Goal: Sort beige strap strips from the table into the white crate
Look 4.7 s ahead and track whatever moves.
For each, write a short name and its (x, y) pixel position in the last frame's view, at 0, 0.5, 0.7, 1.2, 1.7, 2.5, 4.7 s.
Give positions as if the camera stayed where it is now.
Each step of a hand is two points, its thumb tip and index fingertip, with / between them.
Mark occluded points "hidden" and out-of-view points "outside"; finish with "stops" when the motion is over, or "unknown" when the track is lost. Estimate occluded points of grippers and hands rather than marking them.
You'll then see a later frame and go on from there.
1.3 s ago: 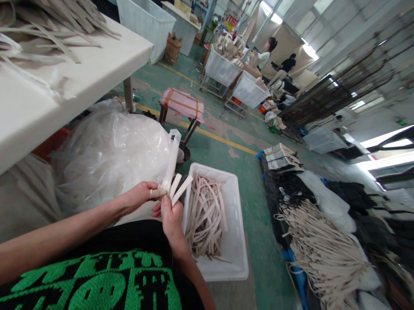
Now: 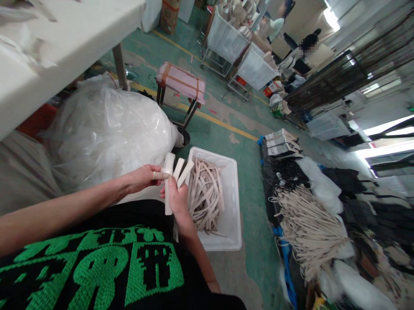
bunch of beige straps: (173, 176) (162, 190) (167, 175) (178, 230) (165, 215) (156, 161) hidden
clear plastic sleeve: (168, 164) (164, 166) (165, 164) (162, 168) (115, 131) (149, 162) hidden
left hand: (170, 177)/(164, 177) (166, 177)/(161, 176) (166, 174)/(166, 175) (164, 159)/(171, 167) (124, 92)/(120, 88) (158, 163)/(164, 176) (118, 155)/(120, 156)
right hand: (172, 178)/(163, 188) (162, 188)/(156, 183) (166, 177)/(161, 175) (189, 228)/(183, 233) (172, 212)/(174, 215) (157, 166)/(157, 176) unknown

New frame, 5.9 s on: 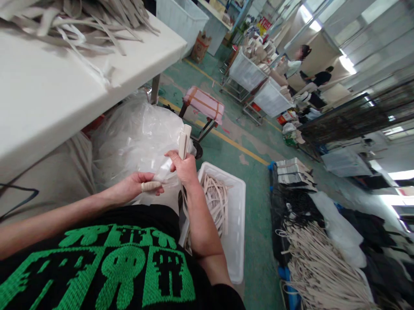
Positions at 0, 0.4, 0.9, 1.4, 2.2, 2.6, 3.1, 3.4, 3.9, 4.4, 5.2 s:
bunch of beige straps: (184, 151) (186, 144) (167, 186) (159, 188) (161, 182) (158, 185) (184, 189) (201, 197) (204, 197) (186, 197) (184, 194)
clear plastic sleeve: (165, 171) (167, 177) (161, 160) (164, 161) (166, 163) (165, 172) (189, 165) (211, 168) (216, 174) (197, 172) (187, 170)
left hand: (160, 182)/(161, 186) (162, 189)/(159, 195) (158, 161)/(157, 162) (163, 158)/(161, 160) (168, 161)/(165, 165) (168, 172)/(165, 174) (190, 181)/(186, 188) (209, 192)/(200, 199) (208, 193)/(197, 201) (198, 185)/(194, 186) (190, 180)/(186, 179)
right hand: (169, 150)/(166, 155) (172, 144)/(170, 151) (159, 190)/(152, 207) (148, 193)/(143, 210) (151, 188)/(145, 204) (150, 191)/(144, 206) (181, 194)/(167, 201) (198, 204)/(183, 206) (196, 203)/(182, 204) (184, 201)/(173, 201) (182, 200)/(172, 202)

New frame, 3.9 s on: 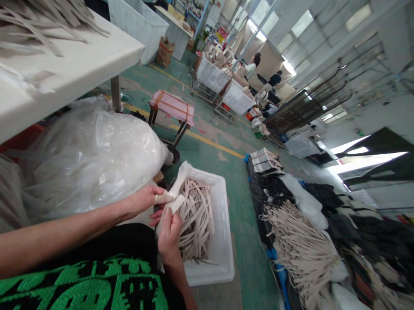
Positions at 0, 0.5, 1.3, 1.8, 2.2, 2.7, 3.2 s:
bunch of beige straps: (173, 203) (155, 208) (154, 205) (161, 208) (153, 205) (152, 202) (157, 216)
clear plastic sleeve: (182, 177) (163, 178) (153, 178) (150, 182) (150, 181) (151, 193) (154, 194)
left hand: (175, 198)/(165, 210) (165, 191)/(163, 193) (157, 188)/(153, 188) (155, 191)/(149, 194) (151, 186)/(147, 187) (153, 209)/(150, 210) (158, 179)/(162, 190)
right hand: (166, 212)/(152, 216) (153, 213)/(142, 215) (151, 211)/(141, 217) (172, 193)/(161, 195) (155, 205)/(151, 214) (157, 195)/(155, 190) (152, 226)/(151, 241)

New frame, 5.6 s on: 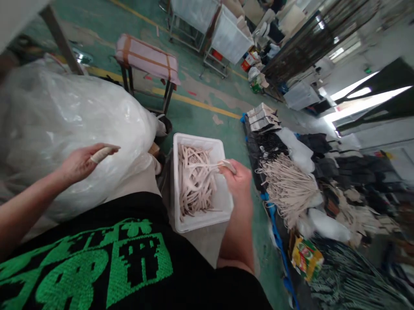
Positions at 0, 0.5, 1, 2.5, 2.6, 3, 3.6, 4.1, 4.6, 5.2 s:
bunch of beige straps: (217, 167) (201, 166) (155, 181) (126, 168) (116, 165) (127, 141) (134, 125) (122, 173) (124, 170) (117, 171)
clear plastic sleeve: hidden hidden hidden (78, 197) (97, 183) (102, 179) (119, 165) (113, 153) (114, 154) (112, 157)
left hand: (113, 150)/(118, 152) (84, 161)/(64, 168) (84, 161)/(54, 171) (87, 177)/(86, 185) unknown
right hand: (219, 165)/(216, 166) (199, 171)/(201, 169) (153, 183)/(155, 192) (117, 170)/(117, 183) (106, 167)/(112, 180) (103, 147)/(113, 152) (117, 129)/(121, 137) (120, 178)/(121, 190) (121, 173)/(122, 185) (117, 173)/(118, 187)

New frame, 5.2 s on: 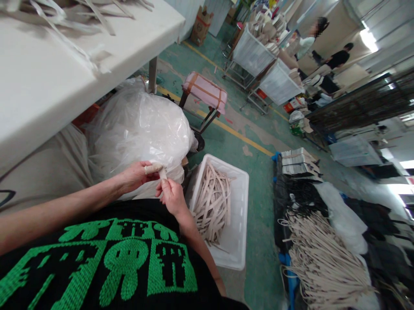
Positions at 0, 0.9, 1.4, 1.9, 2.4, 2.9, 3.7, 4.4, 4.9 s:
bunch of beige straps: (163, 177) (204, 184) (188, 183) (185, 182) (180, 183) (171, 184) (169, 193) (176, 196) (169, 179)
clear plastic sleeve: (164, 165) (222, 167) (206, 169) (197, 169) (192, 174) (191, 166) (175, 186) (174, 174) (173, 165)
left hand: (166, 168)/(163, 175) (204, 198)/(199, 200) (197, 190)/(193, 193) (192, 188)/(186, 191) (188, 183)/(183, 187) (187, 178)/(180, 178) (166, 204)/(161, 201) unknown
right hand: (162, 179)/(156, 190) (186, 199)/(171, 204) (174, 194)/(162, 199) (169, 192)/(156, 201) (166, 190)/(155, 198) (157, 199)/(150, 207) (191, 181)/(178, 180) (211, 177)/(207, 177) (177, 182)/(167, 184)

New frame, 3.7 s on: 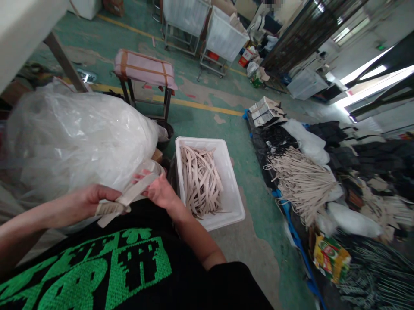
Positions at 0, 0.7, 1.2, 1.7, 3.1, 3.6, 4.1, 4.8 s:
bunch of beige straps: (133, 193) (152, 191) (120, 179) (143, 164) hidden hidden hidden hidden
clear plastic sleeve: (137, 183) (126, 172) (118, 163) (139, 165) hidden hidden hidden hidden
right hand: (156, 170)/(143, 175) (180, 157)/(176, 159) (132, 178)/(130, 185) (145, 163)/(143, 157) (198, 172)/(196, 173) (200, 186)/(202, 183) (184, 189)/(182, 190) (118, 157)/(100, 174)

